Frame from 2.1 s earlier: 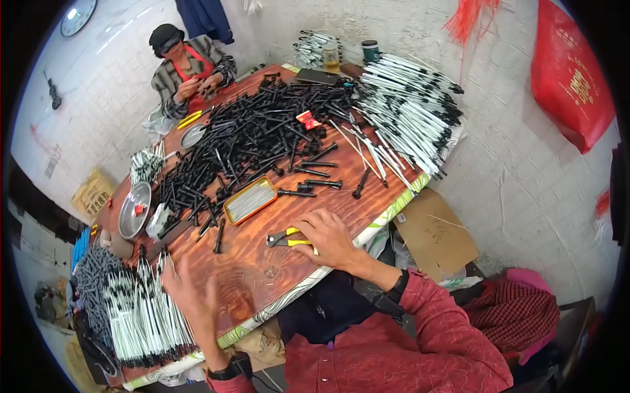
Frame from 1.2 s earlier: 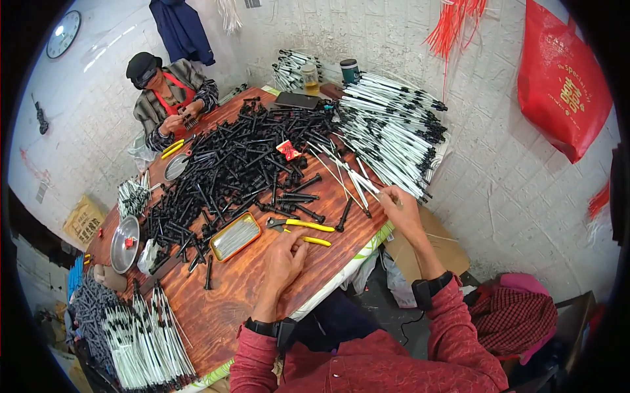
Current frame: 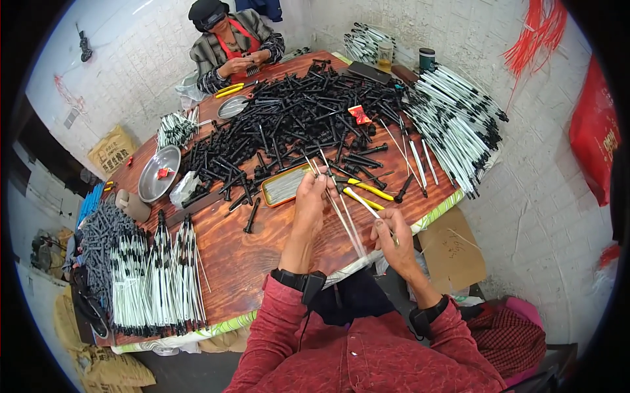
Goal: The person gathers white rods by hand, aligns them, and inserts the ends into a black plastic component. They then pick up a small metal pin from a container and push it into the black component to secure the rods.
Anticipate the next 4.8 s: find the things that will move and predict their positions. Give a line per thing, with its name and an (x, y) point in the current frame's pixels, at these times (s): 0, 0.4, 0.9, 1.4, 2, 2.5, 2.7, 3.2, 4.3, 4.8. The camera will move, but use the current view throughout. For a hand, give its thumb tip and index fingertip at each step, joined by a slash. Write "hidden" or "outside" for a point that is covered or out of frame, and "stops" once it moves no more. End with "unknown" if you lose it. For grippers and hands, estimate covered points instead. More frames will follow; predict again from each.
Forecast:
bunch of white rods with black tips: (337, 206) (340, 214) (342, 218) (348, 210) (344, 212) (344, 205) (344, 203) (339, 206) (332, 216) (331, 220)
hinged white rod with black joints: (414, 159) (414, 159) (417, 153) (366, 176) (358, 187) (357, 199) (357, 199) hidden hidden hidden
left hand: (323, 174)/(327, 169) (322, 172)/(329, 168) (326, 177)/(332, 175) (328, 176)/(335, 172) (323, 174)/(326, 167) (329, 174)/(328, 168) (330, 173)/(331, 169) (318, 175)/(322, 169) stops
right hand: (381, 222)/(379, 220) (366, 232)/(363, 230) (428, 177)/(432, 173) (403, 215)/(409, 215) (387, 226)/(397, 229) (383, 235)/(392, 237) (378, 237)/(387, 238) (379, 216)/(391, 202) (423, 186)/(430, 182) (441, 176)/(446, 172)

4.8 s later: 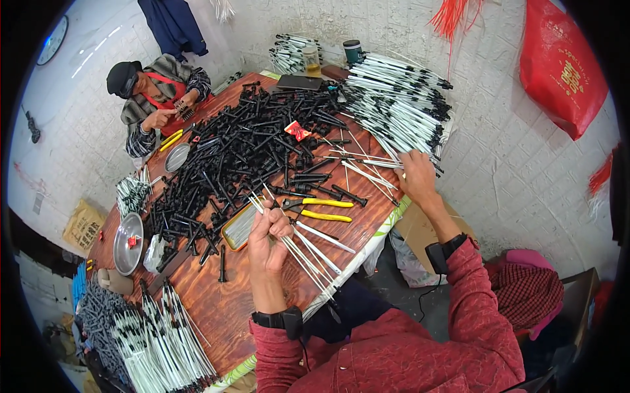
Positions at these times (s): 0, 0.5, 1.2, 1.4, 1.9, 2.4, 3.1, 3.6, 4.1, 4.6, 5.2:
bunch of white rods with black tips: (297, 248) (298, 248) (300, 242) (299, 241) (298, 239) (295, 242) (298, 234) (298, 237) stops
hinged white rod with black joints: (372, 160) (369, 142) (299, 202) (296, 199) (309, 217) (305, 213) (309, 218) hidden hidden hidden hidden
hinged white rod with black joints: (366, 177) (366, 177) (366, 177) (366, 177) (366, 177) (366, 177) (366, 177) (366, 177) (363, 177) (361, 169) (338, 186)
left hand: (265, 211)/(267, 202) (266, 209)/(268, 202) (277, 211)/(279, 203) (275, 209)/(277, 201) (268, 206)/(267, 197) (273, 205)/(269, 198) (272, 204)/(269, 199) (271, 205)/(276, 199) (266, 207)/(274, 202) stops
right hand: (396, 167)/(401, 162) (396, 167)/(400, 165) (336, 237)/(342, 229) (341, 230)/(346, 224) (343, 234)/(347, 228) (343, 238)/(346, 230) (331, 247)/(335, 229) (336, 252)/(341, 232) (384, 205)/(389, 195) (390, 201)/(394, 203) (394, 217)/(389, 217)

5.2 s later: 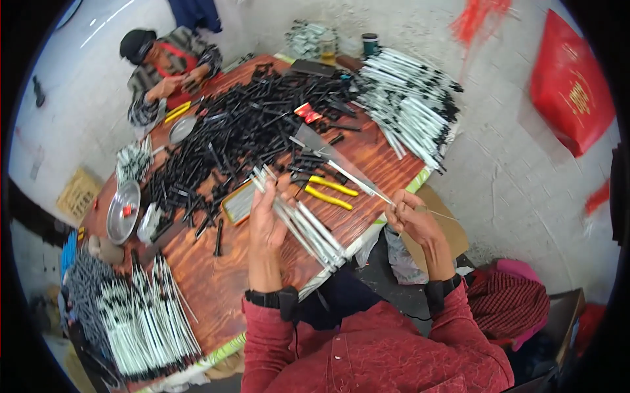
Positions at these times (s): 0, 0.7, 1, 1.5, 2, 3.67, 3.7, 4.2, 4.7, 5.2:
bunch of white rods with black tips: (297, 221) (300, 217) (301, 218) (299, 221) (304, 215) (304, 228) (306, 227) (298, 233) (301, 236) (303, 234)
hinged white rod with black joints: (345, 171) (352, 175) (320, 193) (315, 210) hidden hidden hidden hidden hidden hidden
hinged white rod with black joints: hidden hidden hidden hidden hidden hidden hidden (390, 143) (380, 132) (359, 150)
left hand: (268, 180)/(271, 177) (279, 183)/(281, 177) (281, 181)/(279, 173) (277, 180)/(278, 176) (284, 183)/(281, 175) (274, 186)/(283, 179) (272, 186)/(282, 179) (270, 187)/(278, 182) (277, 188)/(284, 185) unknown
right hand: (397, 206)/(392, 206) (363, 229)/(359, 227) (344, 248)/(339, 245) (340, 258)/(336, 256) (346, 262)/(341, 262) (363, 249)/(363, 253) (371, 239)/(372, 243) (393, 161)/(398, 154) (398, 154)/(399, 143) (385, 164)/(389, 160)

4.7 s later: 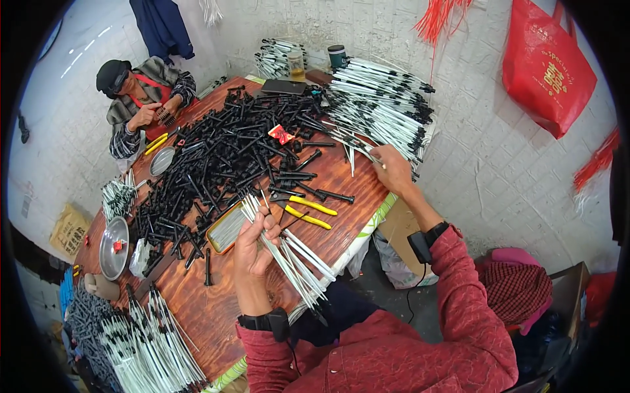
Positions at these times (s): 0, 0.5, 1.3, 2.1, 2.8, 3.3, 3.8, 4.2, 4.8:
bunch of white rods with black tips: (285, 257) (287, 255) (288, 252) (288, 252) (287, 250) (289, 249) (286, 238) stops
hinged white rod with black joints: (354, 143) (336, 164) (342, 164) (327, 176) (317, 159) (309, 152) (286, 184) (287, 216) (291, 226)
right hand: (375, 163)/(374, 152) (363, 175)/(366, 170) (377, 173)/(380, 176) (364, 193)/(366, 188) (356, 171)/(353, 173) (358, 164)/(356, 176) (336, 212)/(339, 209) (333, 243)/(337, 239) (330, 255)/(333, 257)

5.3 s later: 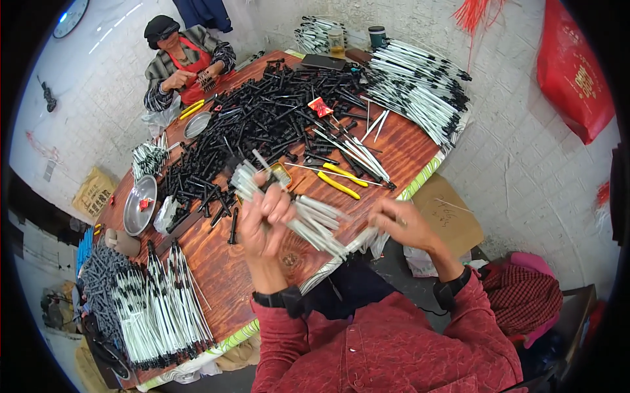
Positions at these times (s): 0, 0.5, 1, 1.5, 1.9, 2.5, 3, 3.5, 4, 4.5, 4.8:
bunch of white rods with black tips: (293, 212) (276, 237) (286, 227) (305, 213) (308, 214) (307, 213) (309, 210) (312, 205) (311, 200) (309, 205) (315, 200)
hinged white rod with black joints: (362, 157) (362, 157) (355, 151) (374, 142) (376, 140) (372, 147) (375, 136) (357, 154) (328, 180) (331, 185) hidden
left hand: (254, 191)/(261, 186) (277, 232)/(291, 220) (236, 191)/(242, 170) (276, 174)/(281, 163) (282, 176)/(286, 166) (284, 174)/(289, 165) (284, 172)/(290, 166) (288, 171)/(293, 163) (286, 167)/(292, 156) (284, 169)/(289, 155) (289, 170)/(299, 153)
right hand: (375, 218)/(374, 217) (346, 200)/(342, 195) (382, 179)/(387, 169) (407, 155)/(410, 152) (410, 150)/(408, 152) (392, 162)/(400, 157) (404, 154)/(406, 154) (400, 184)/(394, 184) (364, 219)/(364, 214) (368, 222)/(368, 215) (369, 231)/(367, 234)

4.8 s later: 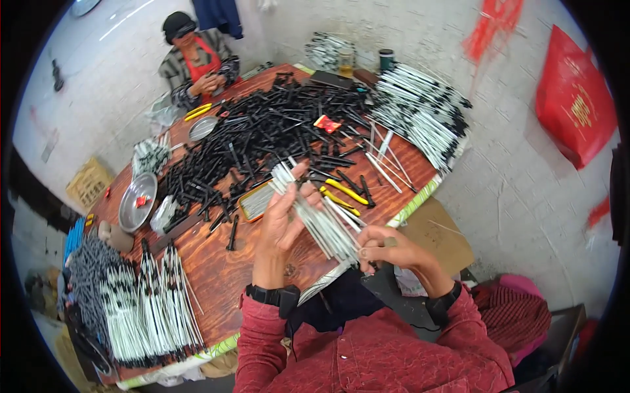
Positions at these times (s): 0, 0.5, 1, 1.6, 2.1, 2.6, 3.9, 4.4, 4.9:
bunch of white rods with black tips: (317, 214) (313, 226) (313, 227) (311, 225) (293, 264) (268, 315) (290, 332) (295, 324) (288, 319)
hinged white rod with black joints: (388, 169) (385, 168) (404, 142) (326, 205) (294, 273) (301, 315) hidden hidden hidden
left hand: (295, 183)/(305, 168) (284, 185)/(290, 181) (282, 186)/(291, 182) (278, 197)/(283, 190) (253, 235)/(260, 229) (241, 310)/(247, 291) (279, 339)/(286, 320) (294, 312)/(301, 298) (288, 310)/(299, 301)
right hand: (367, 247)/(364, 249) (405, 184)/(409, 182) (414, 170)/(414, 176) (365, 242)/(371, 232) (359, 289)/(358, 295) (361, 323)/(366, 318) (343, 347)/(346, 348) (310, 295)/(302, 286) (284, 299)/(276, 291)

